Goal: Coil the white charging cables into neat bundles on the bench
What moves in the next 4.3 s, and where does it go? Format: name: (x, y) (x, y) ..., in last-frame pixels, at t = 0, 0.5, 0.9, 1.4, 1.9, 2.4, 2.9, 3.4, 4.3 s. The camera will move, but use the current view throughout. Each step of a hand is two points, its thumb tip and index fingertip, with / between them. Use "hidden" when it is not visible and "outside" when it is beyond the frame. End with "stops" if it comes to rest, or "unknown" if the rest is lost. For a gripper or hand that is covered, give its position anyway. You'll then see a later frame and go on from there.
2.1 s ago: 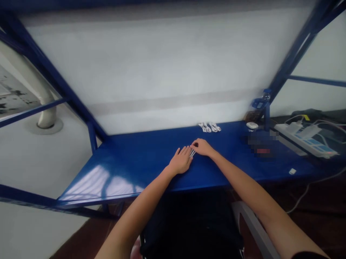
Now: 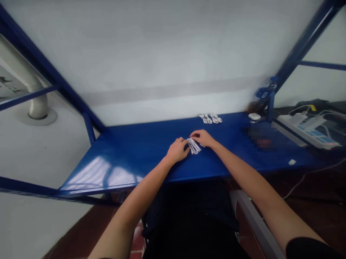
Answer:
white charging cable: (194, 146) (195, 146) (186, 142) (175, 139) (159, 135) (166, 136) (169, 137) (168, 137) (173, 145)
left hand: (189, 148)/(190, 144) (190, 149)/(191, 147) (172, 144)/(171, 141) (143, 143)/(143, 143) (108, 150)/(106, 150) (120, 150)/(120, 148) (118, 150)/(117, 152) (124, 147)/(122, 149) (169, 142)/(169, 142)
right hand: (192, 137)/(190, 138) (192, 138)/(190, 138) (198, 135)/(195, 135) (203, 133)/(204, 135) (207, 133)/(208, 133) (211, 130)/(212, 131) (217, 130)/(217, 130) (210, 129)/(210, 129) (177, 142)/(177, 139)

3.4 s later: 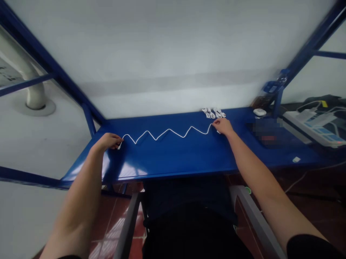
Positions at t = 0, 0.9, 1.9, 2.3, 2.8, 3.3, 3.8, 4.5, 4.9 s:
white charging cable: (170, 131) (175, 140) (177, 143) (178, 141) (177, 139) (175, 141) (174, 143) (179, 129) (178, 128)
left hand: (125, 140)/(122, 142) (170, 136)/(170, 136) (176, 141)/(173, 148) (177, 138)/(176, 142) (175, 135)/(174, 139) (178, 145)/(178, 138) (174, 146)/(175, 140) (175, 120)/(177, 126) (173, 120)/(176, 127)
right hand: (213, 124)/(213, 125) (178, 136)/(178, 134) (179, 138)/(176, 131) (179, 139)/(179, 139) (178, 136)/(179, 137) (178, 139)/(175, 139) (179, 142)/(178, 144) (182, 127)/(180, 129) (180, 127)/(178, 127)

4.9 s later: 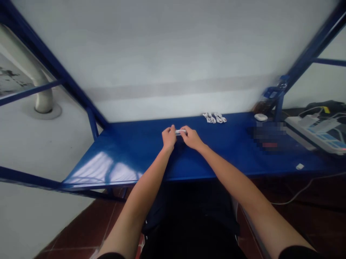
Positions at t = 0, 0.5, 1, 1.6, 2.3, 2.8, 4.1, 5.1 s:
white charging cable: (179, 132) (181, 134) (179, 133) (180, 133) (182, 136) (187, 134) (188, 132) (178, 131)
left hand: (173, 125)/(176, 131) (174, 127)/(178, 133) (172, 125)/(173, 134) (173, 125)/(173, 134) (177, 127)/(181, 134) (188, 133)/(185, 137) (189, 135)/(187, 140) (180, 130)/(182, 133)
right hand: (180, 131)/(179, 132) (183, 129)/(182, 132) (181, 129)/(180, 132) (179, 128)/(182, 134) (182, 127)/(183, 138) (186, 124)/(189, 134) (234, 125)/(233, 125) (186, 133)/(182, 132)

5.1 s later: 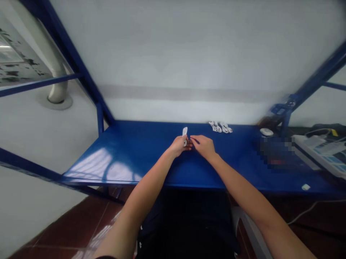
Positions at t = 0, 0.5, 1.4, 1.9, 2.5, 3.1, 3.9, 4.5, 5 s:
white charging cable: (185, 136) (183, 138) (181, 135) (184, 135) (182, 137) (182, 134) (188, 135) (198, 146) (201, 146)
thin black twist tie: (190, 140) (187, 143) (187, 143) (188, 143) (190, 140) (189, 138) (196, 133) hidden hidden
left hand: (187, 135)/(189, 139) (184, 137)/(187, 140) (182, 137)/(184, 140) (186, 136)/(186, 140) (183, 135)/(185, 138) (185, 134)/(184, 135) (191, 136)/(188, 141) (201, 149)/(195, 154) (201, 151)/(195, 154)
right hand: (192, 139)/(189, 138) (190, 140)/(189, 145) (191, 141)/(190, 144) (191, 144)/(189, 145) (194, 138)/(192, 143) (192, 139)/(192, 144) (198, 135)/(194, 135) (193, 140)/(193, 142) (195, 146)/(195, 147)

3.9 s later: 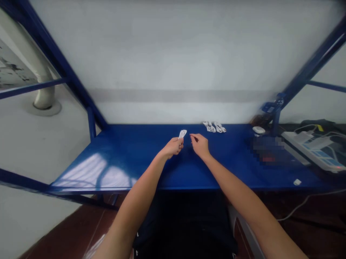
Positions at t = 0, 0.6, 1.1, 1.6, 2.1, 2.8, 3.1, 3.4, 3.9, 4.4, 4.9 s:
white charging cable: (182, 137) (192, 147) (195, 148) (191, 145) (191, 140) (186, 139) stops
thin black twist tie: (190, 135) hidden hidden hidden hidden (186, 142) (186, 142) (187, 142) hidden hidden hidden
left hand: (185, 138)/(182, 143) (195, 151)/(189, 155) (195, 152)/(189, 156) (190, 141)/(190, 149) (194, 142)/(189, 147) (189, 139)/(187, 146) (186, 137)/(186, 145) (187, 138)/(187, 143) (187, 138)/(185, 143) stops
right hand: (192, 136)/(188, 136) (187, 141)/(187, 143) (189, 147)/(189, 148) (189, 144)/(189, 143) (189, 141)/(188, 142) (187, 145)/(183, 144) (186, 145)/(184, 144) (186, 145)/(184, 142) (185, 144)/(184, 141) stops

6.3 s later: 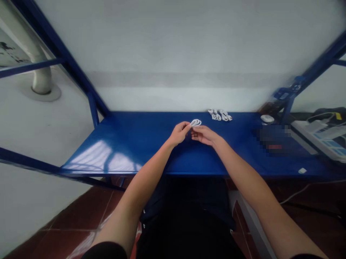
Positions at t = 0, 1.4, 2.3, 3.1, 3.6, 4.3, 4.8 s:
white charging cable: (194, 124) (192, 127) (191, 124) (189, 128) (186, 131) (187, 129) (188, 128)

